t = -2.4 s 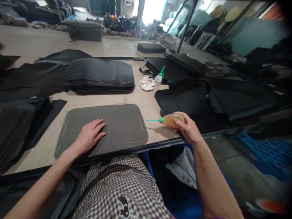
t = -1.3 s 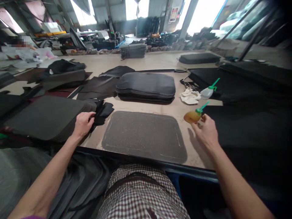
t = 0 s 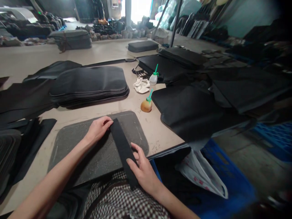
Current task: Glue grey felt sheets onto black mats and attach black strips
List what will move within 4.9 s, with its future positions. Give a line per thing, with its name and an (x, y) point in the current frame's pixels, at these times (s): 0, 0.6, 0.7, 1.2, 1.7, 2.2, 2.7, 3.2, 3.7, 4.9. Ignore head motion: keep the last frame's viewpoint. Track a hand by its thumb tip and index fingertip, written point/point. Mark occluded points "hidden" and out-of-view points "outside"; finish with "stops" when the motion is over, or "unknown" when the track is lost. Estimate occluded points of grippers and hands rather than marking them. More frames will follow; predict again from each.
black strip: (123, 149) (121, 139) stops
black strip: hidden hidden hidden hidden hidden (3, 152) outside hidden (22, 184) (47, 160)
left hand: (113, 122)/(112, 124) (116, 115)/(114, 116) (115, 115)/(114, 115) (116, 119)/(115, 118) (117, 122)/(116, 120) (35, 147)/(50, 136) (18, 155)/(26, 147) outside/(63, 209) (63, 142)/(66, 144) (81, 122)/(83, 121)
right hand: (128, 158)/(129, 146) (127, 153)/(126, 148) (126, 153)/(126, 148) (126, 157)/(129, 155) (126, 158)/(126, 160) (129, 160)/(122, 161) (108, 166)/(104, 161) (59, 174)/(63, 176) (71, 176)/(72, 166) (76, 171)/(76, 167)

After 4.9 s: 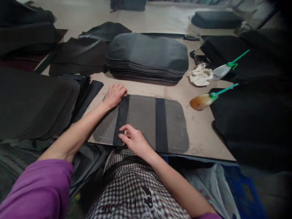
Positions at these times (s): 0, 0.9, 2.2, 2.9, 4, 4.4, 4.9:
black strip: (122, 119) (119, 122) (128, 123) stops
black fabric sheet with printed lettering: (253, 125) (253, 125) (253, 125) (267, 119) (265, 120) (272, 122) (278, 129)
left hand: (126, 95)/(126, 94) (124, 102)/(125, 99) unknown
right hand: (120, 136)/(120, 132) (121, 139)/(120, 137) (241, 151)/(239, 141) (234, 134)/(238, 132) (236, 141)/(240, 140) (241, 138)/(243, 139) (250, 136)/(252, 137)

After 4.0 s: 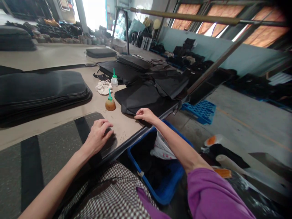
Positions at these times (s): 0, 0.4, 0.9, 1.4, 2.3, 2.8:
black fabric sheet with printed lettering: (141, 99) (141, 99) (144, 101) (136, 114) (113, 151) (120, 140)
left hand: (112, 131)/(113, 128) (125, 131)/(127, 127) (134, 127)/(132, 119) (133, 123)/(130, 117) (127, 126)/(122, 117) (115, 121)/(111, 114)
right hand: (135, 117)/(137, 116) (131, 116)/(135, 114) (133, 112)/(136, 111) unknown

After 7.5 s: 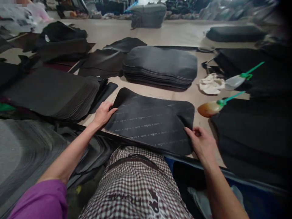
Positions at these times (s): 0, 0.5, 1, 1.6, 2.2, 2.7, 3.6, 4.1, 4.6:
black fabric sheet with printed lettering: (151, 122) (150, 123) (151, 123) (146, 121) (145, 121) (145, 121) (145, 121) (147, 121) (144, 121)
left hand: (117, 109)/(113, 109) (116, 110)/(112, 111) (116, 110)/(112, 112) (114, 109)/(115, 103) (136, 109)/(136, 99) (128, 107)/(128, 96) (166, 102)/(166, 101) (168, 100)/(169, 101) (168, 101)/(166, 103)
right hand: (187, 128)/(192, 133) (186, 128)/(192, 133) (186, 128)/(192, 133) (191, 132)/(183, 123) (168, 114)/(173, 105) (190, 122)/(192, 115) (172, 147)/(167, 139) stops

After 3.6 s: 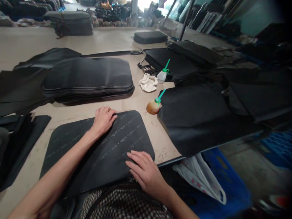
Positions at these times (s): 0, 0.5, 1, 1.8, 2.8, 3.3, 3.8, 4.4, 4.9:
black fabric sheet with printed lettering: (100, 152) (101, 151) (100, 150) (99, 150) (100, 149) (100, 149) (103, 147) (96, 156) (78, 127)
left hand: (116, 116)/(116, 114) (115, 115)/(119, 114) (117, 114)/(117, 116) (117, 113)/(116, 115) (116, 154)/(115, 132) (68, 136)/(63, 124) (70, 136)/(64, 123) (45, 163)/(48, 158) (4, 126)/(16, 119)
right hand: (133, 170)/(126, 163) (133, 168)/(126, 163) (132, 170)/(126, 163) (132, 172)/(125, 163) (125, 158)/(124, 152) (128, 122)/(131, 112) (127, 122)/(130, 110) (136, 127)/(138, 127) (138, 102)/(136, 92)

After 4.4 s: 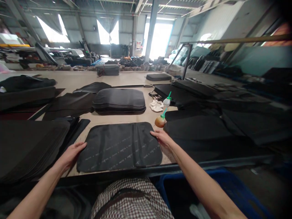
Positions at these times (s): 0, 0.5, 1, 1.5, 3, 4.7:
amber glue bottle with green nozzle: (160, 122) (160, 122) (160, 122) (160, 122) (160, 122) (141, 128)
black fabric sheet with printed lettering: (120, 146) (121, 119) (120, 96) stops
dark rounded mat: (25, 146) (25, 146) (25, 146) outside (114, 140) (122, 146)
left hand: (90, 144)/(88, 143) (89, 114)/(89, 113) (96, 90)/(93, 91) (49, 135)/(38, 130) (78, 130)/(77, 124) (119, 153)/(120, 142)
right hand: (148, 132)/(149, 134) (151, 110)/(149, 107) (139, 93)/(140, 92) (150, 140)/(149, 137) (154, 138)/(152, 132) (137, 133)/(139, 120)

